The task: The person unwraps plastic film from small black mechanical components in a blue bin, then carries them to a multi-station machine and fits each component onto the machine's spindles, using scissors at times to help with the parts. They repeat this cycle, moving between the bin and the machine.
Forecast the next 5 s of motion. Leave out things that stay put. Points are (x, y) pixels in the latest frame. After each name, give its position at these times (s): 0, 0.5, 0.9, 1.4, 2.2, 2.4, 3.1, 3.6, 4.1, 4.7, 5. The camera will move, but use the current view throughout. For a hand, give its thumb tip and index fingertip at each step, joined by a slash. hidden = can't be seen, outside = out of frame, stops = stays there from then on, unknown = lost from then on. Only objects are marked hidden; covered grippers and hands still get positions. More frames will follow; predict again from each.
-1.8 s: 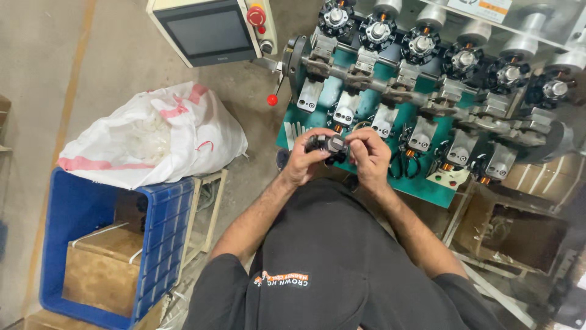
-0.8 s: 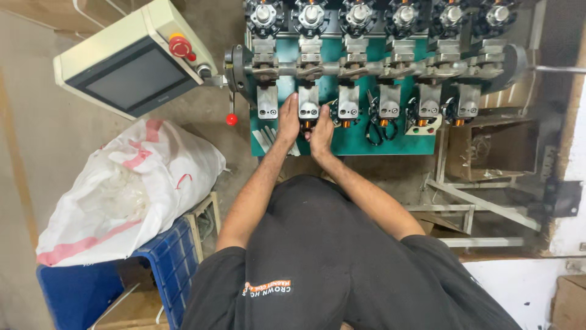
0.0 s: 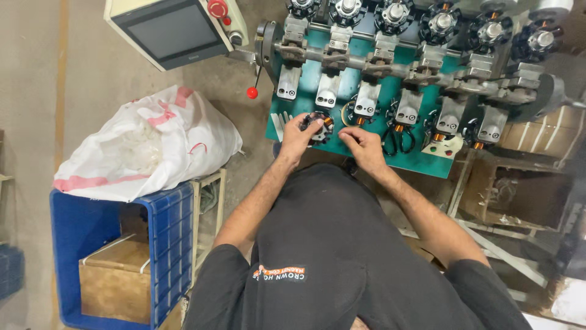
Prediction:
black round stator with copper coil: (318, 127) (314, 124) (315, 119) (277, 150) (313, 135) (315, 139) (327, 121) hidden hidden hidden hidden
black round stator with copper coil: (361, 112) (361, 112) (361, 112) (361, 112) (361, 112) (361, 112) (361, 112) (363, 120) (331, 132) (321, 132) (319, 124)
white tape strip: hidden hidden hidden (308, 134) (321, 125) (327, 139) hidden hidden hidden hidden hidden
left hand: (323, 123)/(322, 118) (301, 106)/(318, 111) (316, 116)/(317, 111) (282, 144)/(283, 142) (312, 135)/(324, 121) (320, 150)/(323, 115) (336, 117)/(328, 101) (360, 85)/(364, 83) (335, 135)/(333, 122) (315, 118)/(320, 113) (322, 120)/(322, 116)
right hand: (340, 134)/(338, 131) (327, 116)/(326, 111) (327, 140)/(328, 139) (306, 136)/(307, 139) (335, 125)/(336, 124) (332, 151)/(336, 132) (344, 120)/(339, 124) (384, 98)/(359, 107) (350, 131)/(345, 133) (338, 129)/(337, 125) (327, 139)/(327, 135)

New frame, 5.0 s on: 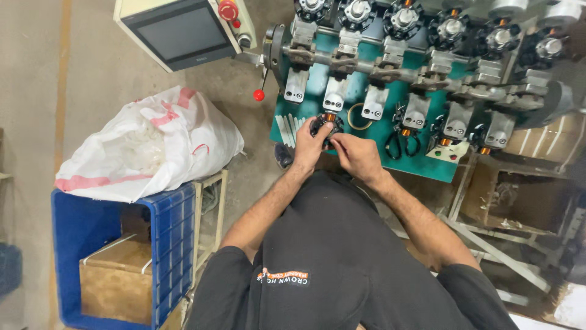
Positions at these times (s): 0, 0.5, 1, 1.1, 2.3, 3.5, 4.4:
black round stator with copper coil: (331, 130) (331, 130) (331, 130) (331, 130) (329, 136) outside hidden
black round stator with copper coil: hidden (327, 125) (327, 125) (327, 125) (330, 131) outside hidden
black round stator with copper coil: (327, 127) (275, 141) (286, 144) (305, 151) (330, 126) outside hidden
black round stator with copper coil: (407, 124) (407, 124) (407, 124) (407, 124) (407, 124) (412, 131) (381, 149)
left hand: (328, 123)/(328, 119) (281, 139)/(282, 137) (296, 148)/(292, 131) (308, 146)/(314, 134) (340, 126)/(337, 113) (384, 98)/(395, 100) (372, 148)/(374, 137)
right hand: (334, 142)/(333, 138) (307, 143)/(306, 146) (316, 146)/(322, 151) (328, 142)/(332, 144) (328, 123)/(333, 126) (474, 259)/(468, 260) (384, 127)/(375, 132)

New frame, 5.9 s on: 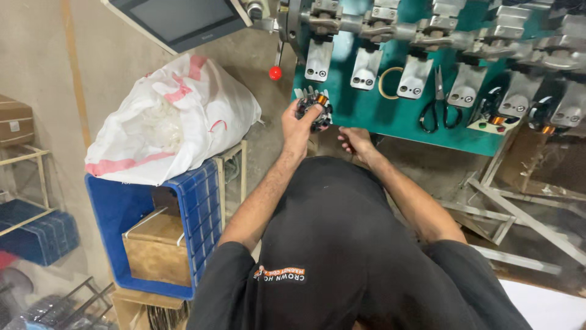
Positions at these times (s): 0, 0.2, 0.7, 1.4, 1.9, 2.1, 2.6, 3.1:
black round stator with copper coil: (314, 111) (293, 130) (316, 127) (301, 138) (330, 130) (342, 122) (338, 136) (366, 95)
white tape strip: hidden (321, 103) (321, 103) (306, 103) (337, 126) (352, 118) hidden hidden
left hand: (319, 106)/(317, 102) (299, 122)/(298, 120) (322, 131)/(315, 114) (304, 144)/(297, 125) (330, 123)/(337, 109) (341, 122)/(351, 104) (346, 127)/(358, 116) (406, 96)/(403, 91)
right hand: (338, 120)/(337, 124) (326, 111)/(324, 115) (344, 114)/(345, 121) (324, 103)/(323, 108) (357, 120)/(360, 124) (368, 112)/(372, 109) (348, 130)/(354, 122) (415, 110)/(406, 109)

